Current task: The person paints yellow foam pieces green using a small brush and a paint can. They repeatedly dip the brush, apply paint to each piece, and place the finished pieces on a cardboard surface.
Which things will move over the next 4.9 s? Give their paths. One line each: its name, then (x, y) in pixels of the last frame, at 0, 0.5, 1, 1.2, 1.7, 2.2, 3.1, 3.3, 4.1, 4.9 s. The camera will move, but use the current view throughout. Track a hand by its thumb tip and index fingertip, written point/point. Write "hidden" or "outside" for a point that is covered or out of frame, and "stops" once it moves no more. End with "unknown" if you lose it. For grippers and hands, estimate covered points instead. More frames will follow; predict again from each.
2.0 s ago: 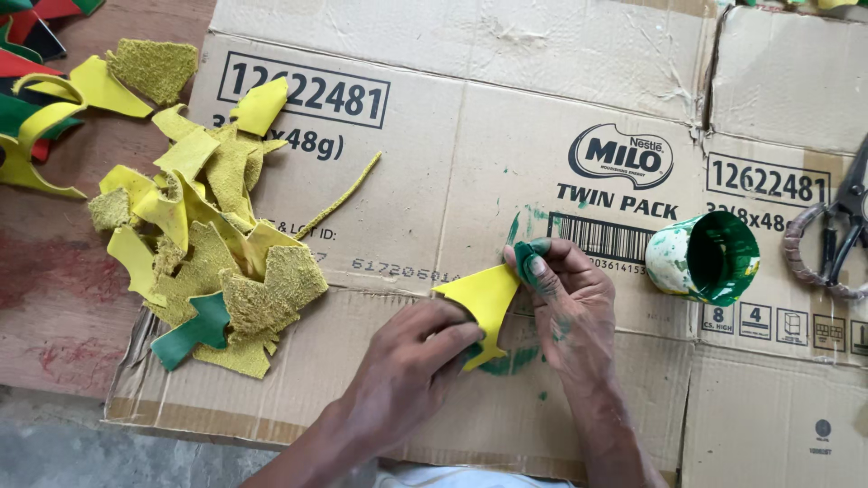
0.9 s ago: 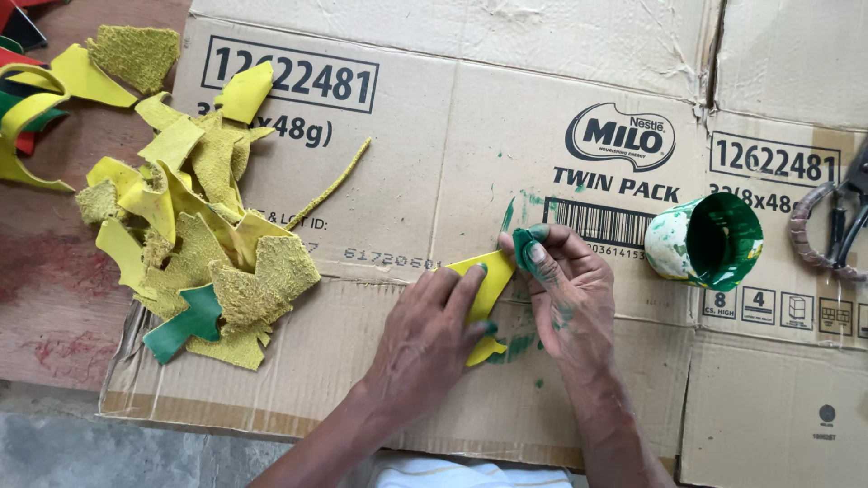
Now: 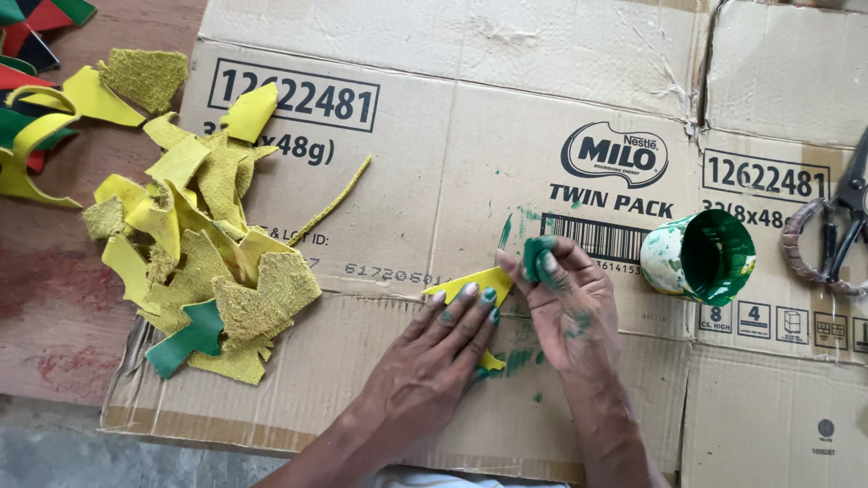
curved triangular yellow foam piece: (481, 290) (474, 287) (482, 304) (474, 299) (481, 310) (486, 317) (492, 274) (496, 271) (507, 268) (504, 265)
small green-stained sponge brush: (537, 256) (555, 255) (529, 255) (530, 257) (531, 259) (533, 264) (674, 249) (706, 246) (535, 272) (526, 245)
left hand: (474, 369)/(491, 313) (518, 379)/(521, 308) (460, 364)/(469, 305) (493, 416)/(512, 374) (451, 371)/(472, 335) (480, 398)/(471, 341) (516, 352)/(521, 303) (486, 339)/(515, 306) (488, 352)/(504, 309) (481, 353)/(500, 314)
right hand: (548, 264)/(548, 251) (563, 266)/(563, 249) (540, 261)/(536, 249) (541, 266)/(540, 251) (542, 264)/(540, 249) (541, 269)/(541, 255) (692, 251)/(683, 240) (727, 246)/(713, 242) (543, 286)/(546, 270) (532, 255)/(532, 241)

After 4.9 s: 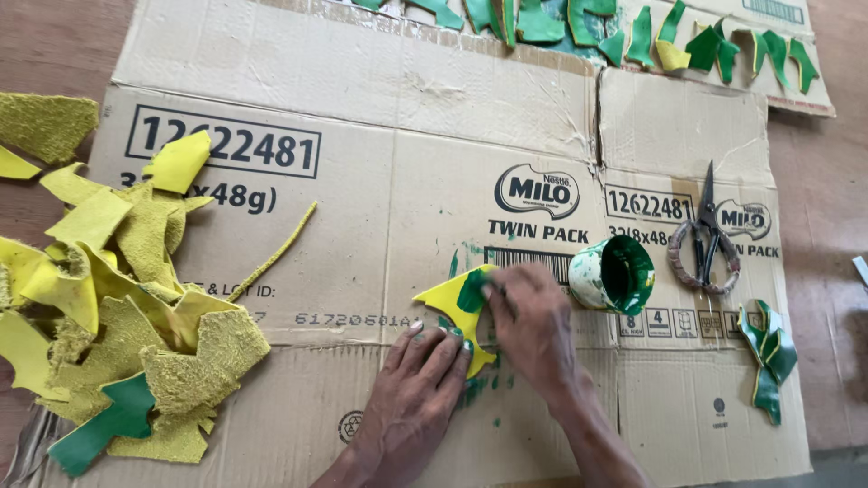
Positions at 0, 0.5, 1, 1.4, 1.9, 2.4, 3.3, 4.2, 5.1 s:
curved triangular yellow foam piece: (462, 302) (463, 302) (461, 301) (442, 300) (441, 296) (454, 293) (470, 306) (467, 306) (464, 301)
small green-stained sponge brush: (481, 282) (505, 257) (494, 263) (431, 290) (441, 310) (447, 324) (456, 378) (483, 358) (515, 359)
left hand: (452, 392)/(465, 350) (452, 389)/(465, 347) (453, 390)/(465, 347) (450, 393)/(465, 353) (451, 399)/(463, 358) (453, 402)/(465, 361) (429, 315)/(443, 263) (421, 318)/(444, 276) (417, 310)/(437, 276)
right hand: (487, 290)/(486, 277) (508, 267)/(513, 253) (496, 273)/(496, 261) (443, 295)/(439, 281) (456, 301)/(442, 300) (473, 317)/(460, 306) (491, 391)/(471, 364) (492, 363)/(488, 350) (520, 369)/(523, 354)

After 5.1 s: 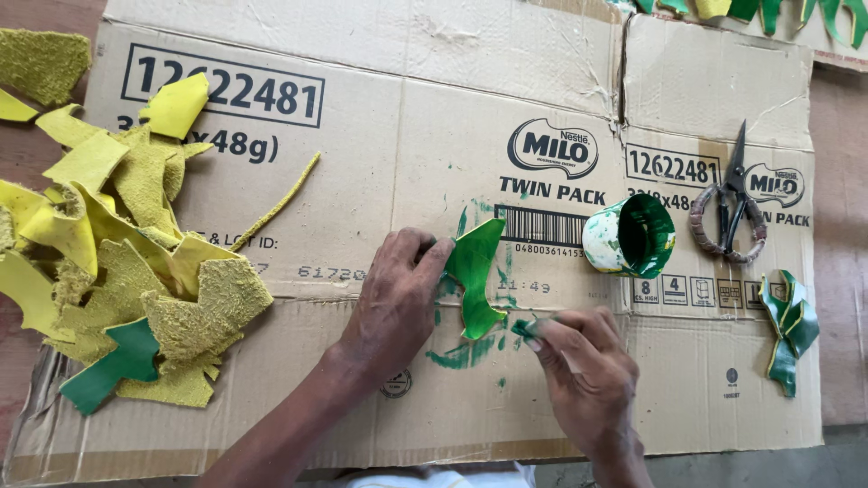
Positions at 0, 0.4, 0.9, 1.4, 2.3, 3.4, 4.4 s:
curved triangular yellow foam piece: (473, 267) (470, 267) (461, 263) (470, 266) (462, 260) (476, 270) (460, 232)
small green-stained sponge brush: (523, 329) (497, 262) (470, 273) (489, 225) (445, 282) (502, 320) (444, 277)
left hand: (424, 275)/(447, 240) (436, 283)/(437, 228) (433, 279)/(433, 228) (436, 280)/(432, 228) (425, 280)/(419, 214) (431, 277)/(443, 242) (410, 261)/(426, 219)
right hand: (527, 340)/(532, 325) (499, 268)/(502, 258) (481, 275)/(475, 266) (499, 234)/(499, 220) (462, 284)/(455, 275) (505, 336)/(502, 324) (449, 293)/(452, 270)

